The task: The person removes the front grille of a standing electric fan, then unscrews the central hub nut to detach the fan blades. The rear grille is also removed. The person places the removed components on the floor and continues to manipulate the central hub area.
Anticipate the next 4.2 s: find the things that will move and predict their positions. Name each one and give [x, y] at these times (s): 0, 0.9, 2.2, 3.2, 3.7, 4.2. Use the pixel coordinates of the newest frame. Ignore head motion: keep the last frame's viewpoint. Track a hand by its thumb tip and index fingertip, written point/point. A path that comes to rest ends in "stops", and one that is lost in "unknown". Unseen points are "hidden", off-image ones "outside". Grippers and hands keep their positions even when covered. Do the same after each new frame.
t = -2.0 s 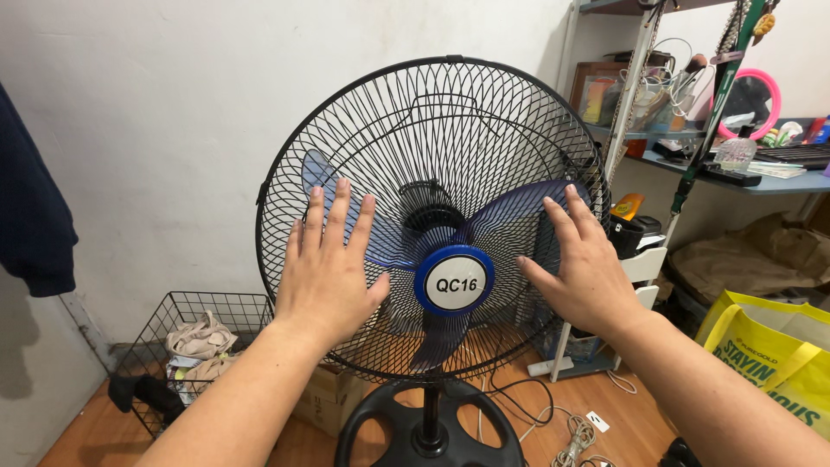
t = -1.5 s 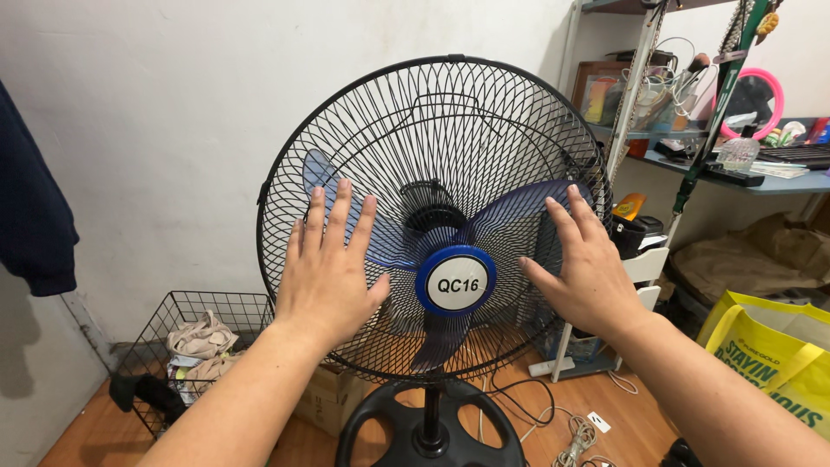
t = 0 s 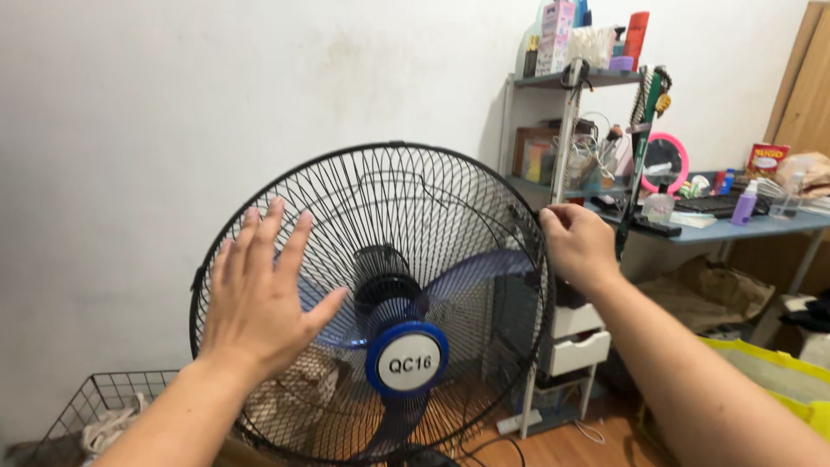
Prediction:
black wire front grille with QC16 badge: [381, 315] [385, 312] [386, 310] [392, 308] [386, 302] [392, 299]
left hand: [344, 289]/[305, 206] [367, 290]/[308, 184] [365, 290]/[300, 180] [201, 293]/[203, 317] [215, 246]/[214, 274] [221, 253]/[219, 264]
right hand: [545, 213]/[549, 212] [541, 213]/[546, 223] [562, 222]/[551, 216] [291, 314]/[283, 266] [285, 322]/[285, 267] [291, 319]/[289, 267]

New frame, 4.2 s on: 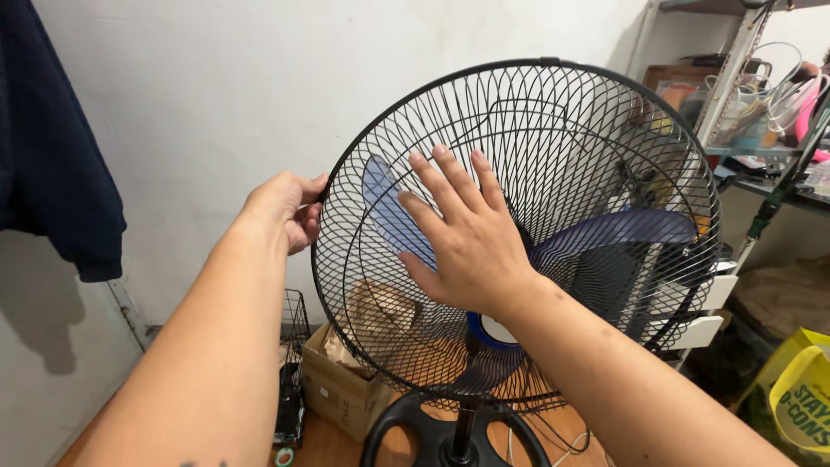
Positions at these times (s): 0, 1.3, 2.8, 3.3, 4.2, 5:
black wire front grille with QC16 badge: [512, 244] [519, 244] [511, 245] [496, 258] [509, 265] [502, 264]
left hand: [325, 179]/[323, 190] [329, 181]/[341, 196] [334, 227]/[339, 218] [339, 357]/[358, 370] [326, 332]/[336, 317] [322, 333]/[330, 322]
right hand: [403, 251]/[405, 195] [410, 253]/[411, 201] [345, 207]/[341, 188] [392, 398]/[381, 383] [359, 380]/[343, 374] [354, 366]/[343, 358]

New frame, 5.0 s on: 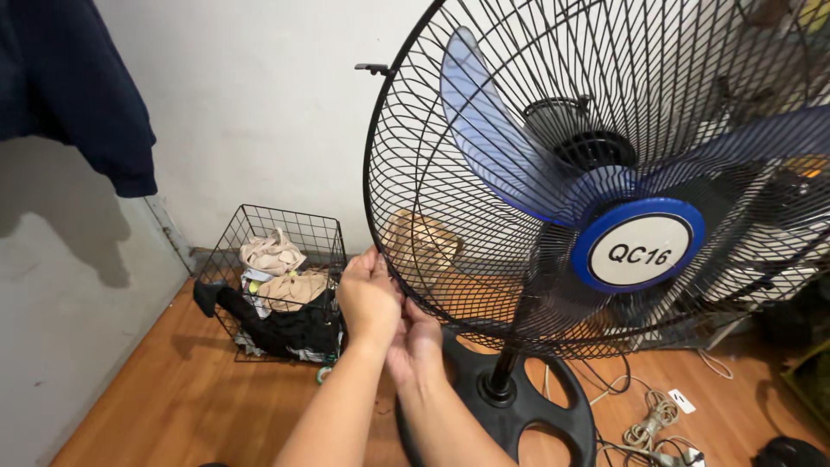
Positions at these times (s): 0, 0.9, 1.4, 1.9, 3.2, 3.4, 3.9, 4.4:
black wire front grille with QC16 badge: [622, 182] [634, 184] [577, 178] [562, 192] [582, 191] [617, 198] [643, 205] [635, 199]
left hand: [382, 257]/[390, 247] [381, 263]/[386, 252] [511, 368]/[505, 352] [519, 360]/[513, 343] outside outside outside outside
right hand: [410, 295]/[398, 285] [434, 326]/[419, 322] [572, 357]/[564, 353] [557, 360]/[549, 352] [801, 312]/[772, 303] [813, 320]/[778, 306] [802, 315]/[779, 317] [808, 317]/[776, 315]

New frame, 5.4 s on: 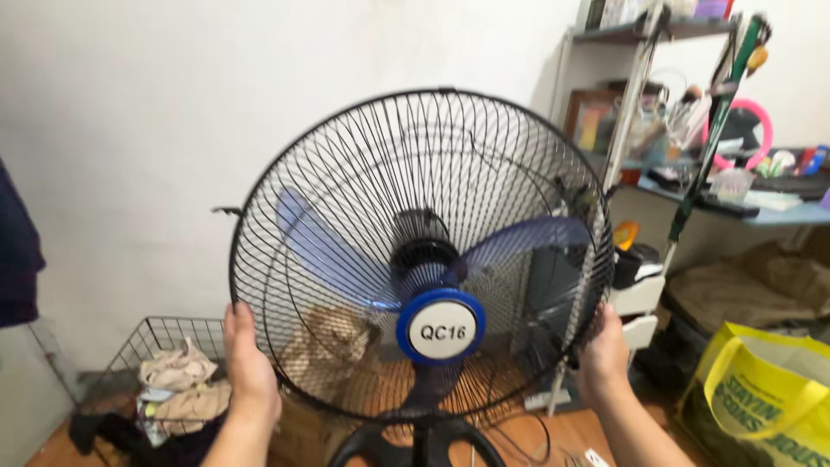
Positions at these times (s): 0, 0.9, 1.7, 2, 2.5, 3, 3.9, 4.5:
black wire front grille with QC16 badge: [427, 270] [447, 281] [763, 408] outside outside outside outside outside
left hand: [238, 308]/[240, 299] [251, 315]/[249, 296] [425, 344]/[396, 325] [513, 375]/[472, 349] outside/[566, 446] outside outside outside
right hand: [612, 307]/[589, 295] [649, 315]/[616, 304] outside outside outside outside outside outside

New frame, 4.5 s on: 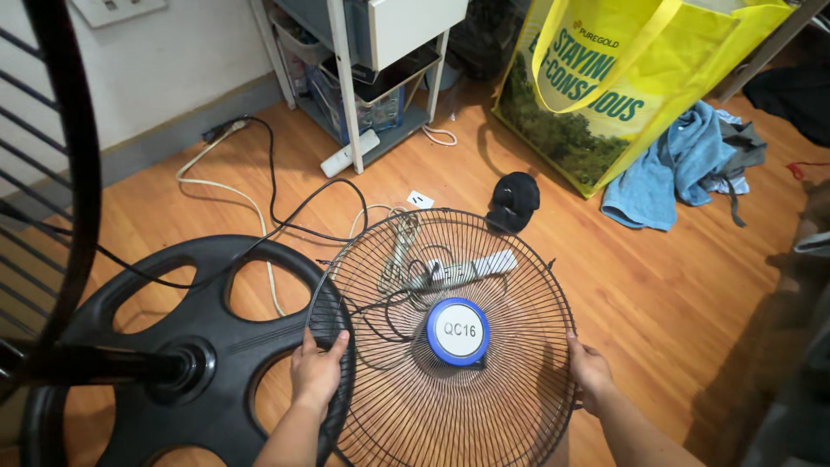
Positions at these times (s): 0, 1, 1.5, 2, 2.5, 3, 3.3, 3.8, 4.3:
left hand: [346, 334]/[304, 328] [268, 438]/[210, 365] unknown
right hand: [570, 335]/[563, 349] [469, 278]/[486, 244] unknown

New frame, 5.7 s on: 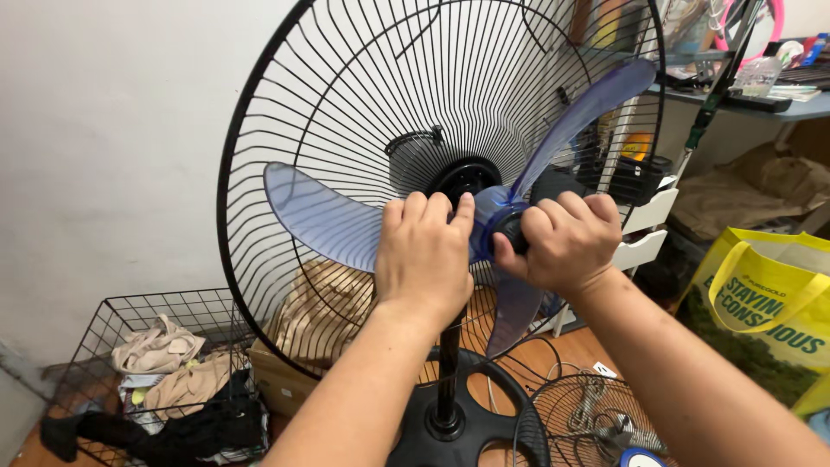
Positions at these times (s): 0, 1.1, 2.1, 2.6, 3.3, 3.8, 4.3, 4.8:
black ribbed hub nut: [512, 231] [497, 242] stops
left hand: [455, 249]/[467, 195] [426, 250]/[453, 203] [452, 275]/[453, 199] [461, 273]/[458, 194] [478, 273]/[478, 217] [473, 269]/[481, 218] stops
right hand: [494, 228]/[539, 235] [490, 251]/[517, 255] [499, 272]/[514, 226] [499, 269]/[510, 227] [494, 270]/[510, 230] [498, 274]/[516, 224] [489, 267]/[517, 238] [485, 269]/[512, 236]

